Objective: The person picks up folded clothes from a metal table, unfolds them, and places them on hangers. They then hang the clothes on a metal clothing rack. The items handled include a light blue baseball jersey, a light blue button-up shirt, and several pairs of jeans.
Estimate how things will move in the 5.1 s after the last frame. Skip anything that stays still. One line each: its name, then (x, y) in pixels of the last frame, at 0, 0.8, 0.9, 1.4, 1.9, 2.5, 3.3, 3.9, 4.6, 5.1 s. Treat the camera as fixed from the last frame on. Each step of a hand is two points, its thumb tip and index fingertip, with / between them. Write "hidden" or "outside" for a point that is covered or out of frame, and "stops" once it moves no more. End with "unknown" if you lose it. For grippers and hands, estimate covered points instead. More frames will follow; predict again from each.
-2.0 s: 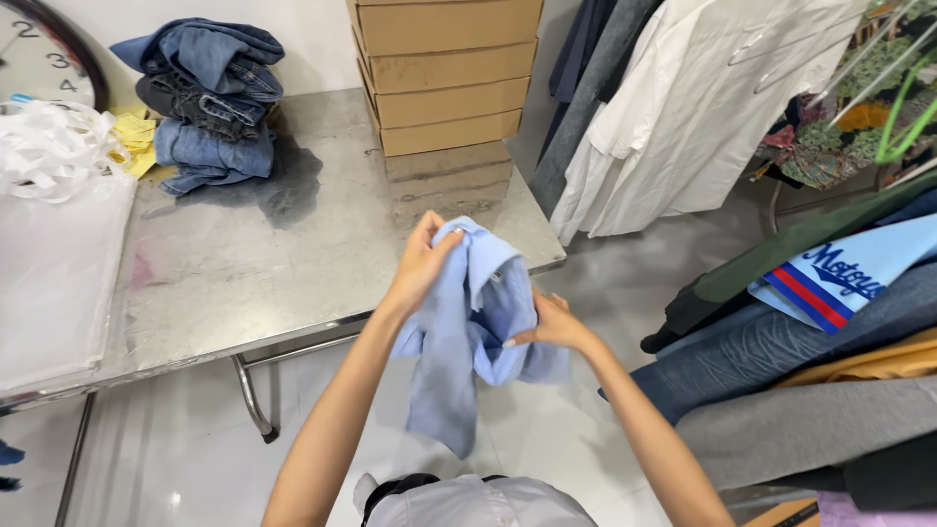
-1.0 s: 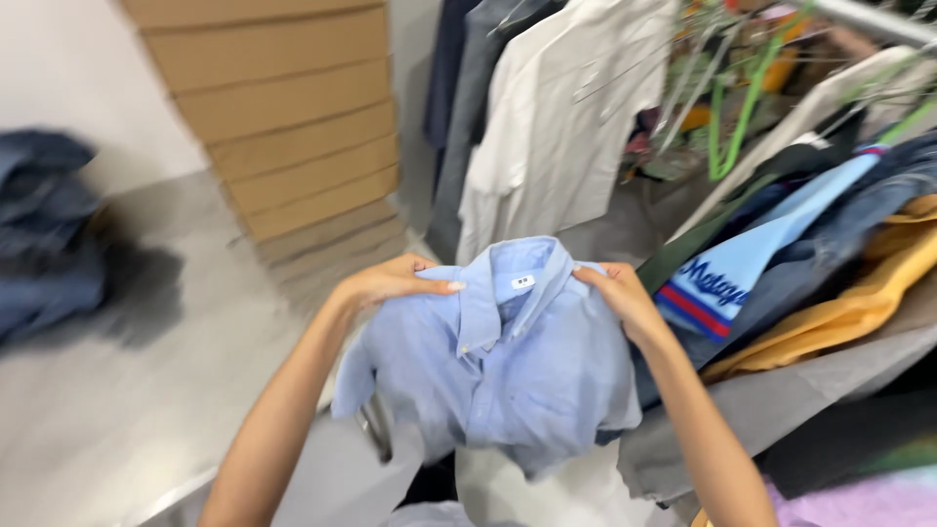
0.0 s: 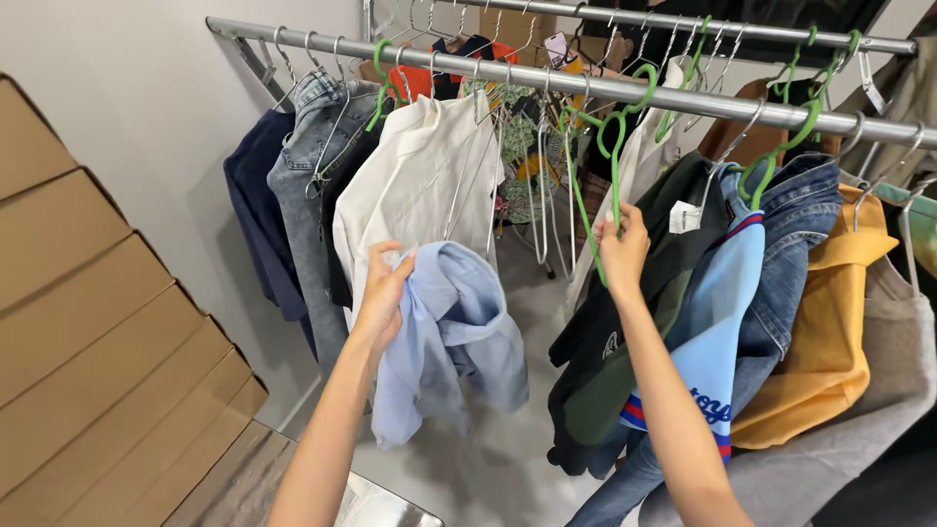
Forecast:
light blue button-up shirt: (447, 334) outside outside outside outside outside outside outside outside outside
green plastic hanger: (600, 168) (692, 400) (720, 433) outside outside outside outside outside outside outside
left hand: (414, 254)/(400, 246) (592, 504)/(591, 508) (590, 512)/(590, 514) outside outside outside outside outside outside outside
right hand: (611, 218)/(616, 204) (703, 451)/(701, 481) (726, 495)/(723, 525) outside outside outside outside outside outside outside

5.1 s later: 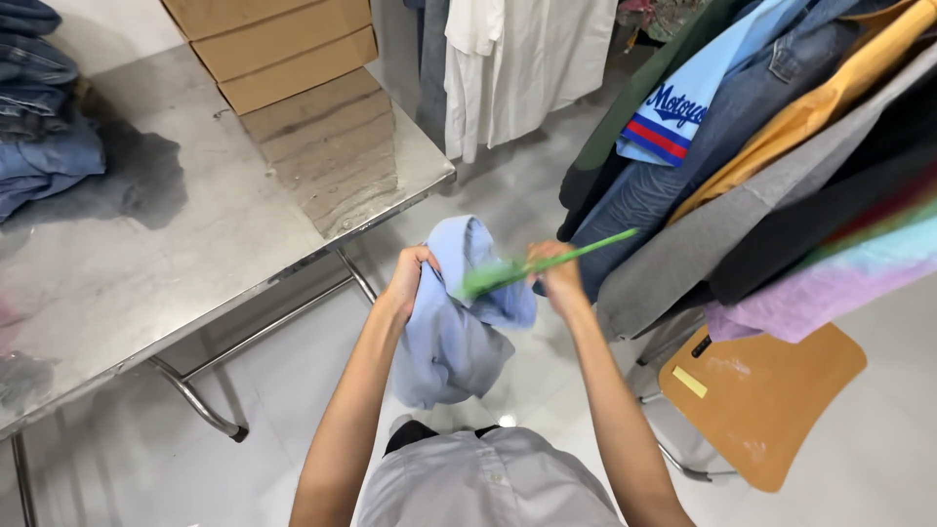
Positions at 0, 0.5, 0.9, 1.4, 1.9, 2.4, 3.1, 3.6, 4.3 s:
light blue button-up shirt: (457, 315) (487, 299) (499, 289) (503, 274) (502, 278) (460, 293) (442, 298) (464, 281) (499, 281)
green plastic hanger: (534, 263) (527, 252) (561, 220) (564, 194) (532, 191) (515, 188) (489, 202) stops
left hand: (440, 268)/(445, 260) (407, 230)/(415, 236) (465, 275)/(472, 260) (435, 241)/(435, 231) (488, 244)/(493, 197) (471, 245)/(459, 233) (431, 250)/(424, 221) (432, 237)/(419, 219) (433, 199)/(413, 143)
right hand: (532, 237)/(528, 267) (553, 223)/(561, 242) (589, 180)/(598, 207) (608, 143)/(610, 175) (534, 158)/(536, 163) (559, 219)/(603, 165) (558, 229)/(563, 242) (518, 250)/(540, 218) (560, 210)/(563, 219)

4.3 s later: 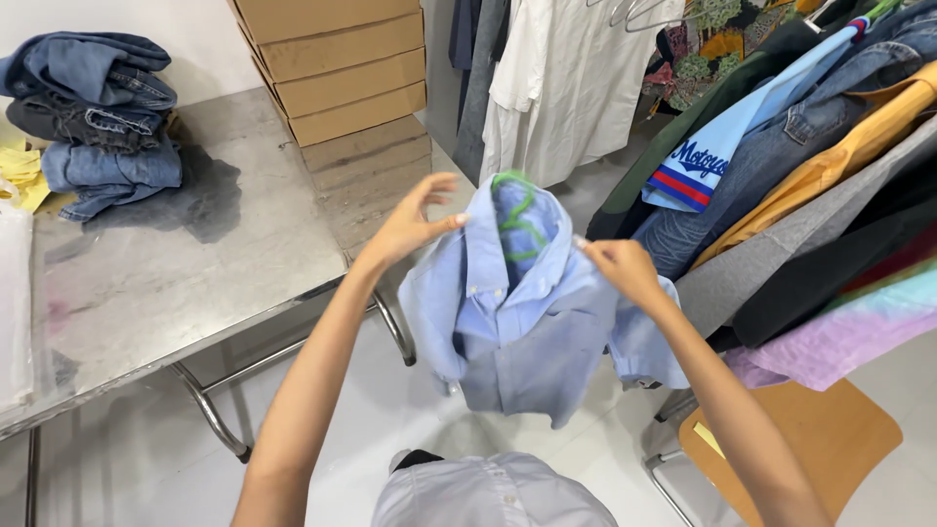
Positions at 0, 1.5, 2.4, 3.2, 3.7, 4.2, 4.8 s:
light blue button-up shirt: (520, 307) (487, 308) (506, 304) (538, 310) (527, 297) (532, 328) (467, 329)
green plastic hanger: (518, 234) (469, 257) (487, 233) (570, 222) (550, 260) (529, 240) (491, 257)
left hand: (468, 224)/(455, 175) (444, 263)/(415, 264) (473, 241)/(451, 244) (444, 281)/(421, 250) (384, 220)/(365, 225) (450, 272)/(446, 257) (403, 270)/(393, 270)
right hand: (581, 247)/(583, 256) (632, 247)/(631, 249) (658, 289)/(653, 288) (605, 252)/(608, 252) (603, 273)/(603, 268) (580, 254)/(586, 254) (607, 289)/(608, 281)

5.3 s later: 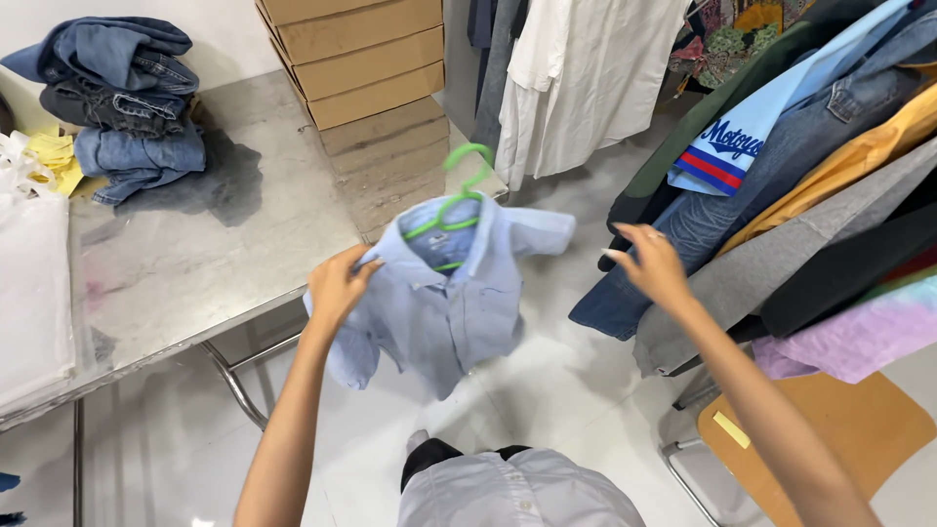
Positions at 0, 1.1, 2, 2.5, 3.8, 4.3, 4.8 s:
light blue button-up shirt: (447, 300) (508, 293) (633, 190) (714, 107) (643, 160) stops
green plastic hanger: (454, 220) (539, 203) outside outside outside hidden hidden
left hand: (379, 261)/(378, 258) (477, 213)/(479, 204) (547, 68)/(551, 74) outside outside (305, 99)/(321, 104) (95, 236)/(121, 233)
right hand: (609, 252)/(614, 229) (587, 249)/(599, 261) (677, 59)/(690, 73) outside outside (446, 75)/(446, 76) (230, 187)/(232, 187)

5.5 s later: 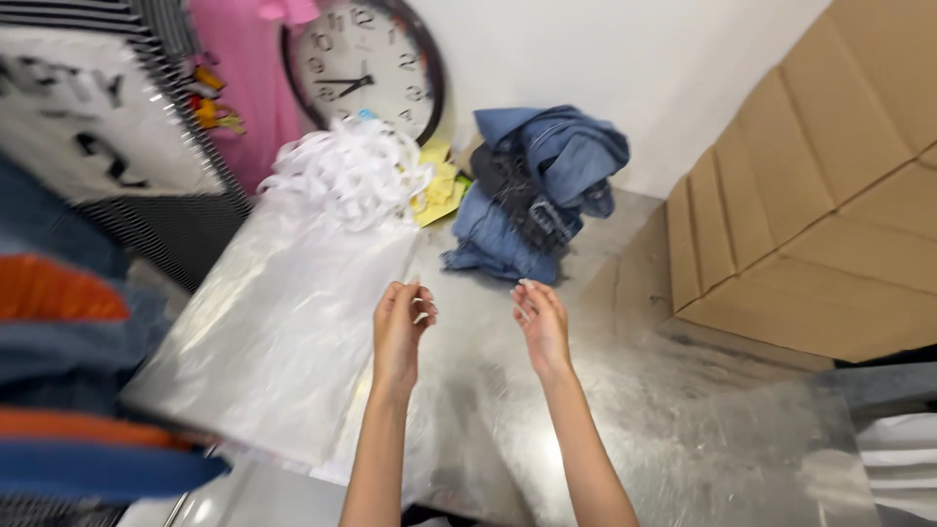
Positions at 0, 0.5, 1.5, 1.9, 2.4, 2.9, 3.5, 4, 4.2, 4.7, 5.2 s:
dark blue jeans with leather patch: (564, 149) (557, 135) (596, 298) (630, 443) outside outside outside outside outside outside outside
left hand: (417, 284)/(416, 298) (481, 222)/(480, 233) (563, 288)/(535, 281) (624, 408)/(605, 376) outside outside outside outside outside outside outside
right hand: (527, 286)/(526, 283) (537, 187)/(592, 134) (650, 337)/(666, 333) (720, 501)/(687, 495) outside outside outside outside outside outside outside

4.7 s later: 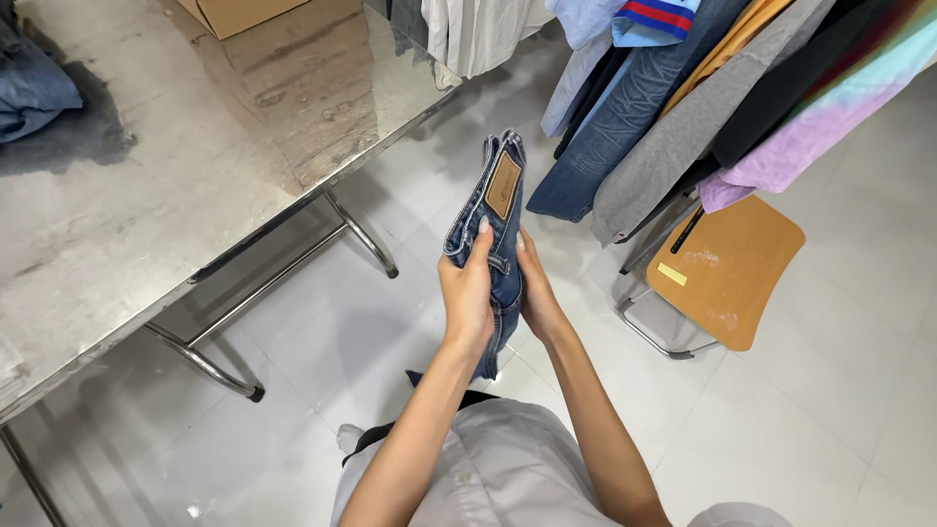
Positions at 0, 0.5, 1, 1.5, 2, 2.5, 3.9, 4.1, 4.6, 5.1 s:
dark blue jeans with leather patch: (493, 242) (489, 267) (486, 277) (468, 255) (463, 196) (436, 96) outside outside (438, 72) (364, 147)
left hand: (486, 214)/(486, 222) (530, 233)/(524, 227) (458, 232)/(456, 225) (470, 202)/(473, 194) (403, 160)/(389, 145) outside outside outside (339, 64)/(327, 64) (170, 99)/(82, 69)
right hand: (519, 240)/(519, 220) (551, 219)/(560, 211) (512, 181)/(516, 195) (502, 212)/(504, 189) (531, 151)/(540, 148) (582, 36)/(574, 19) outside outside outside/(525, 18) (481, 12)/(481, 50)

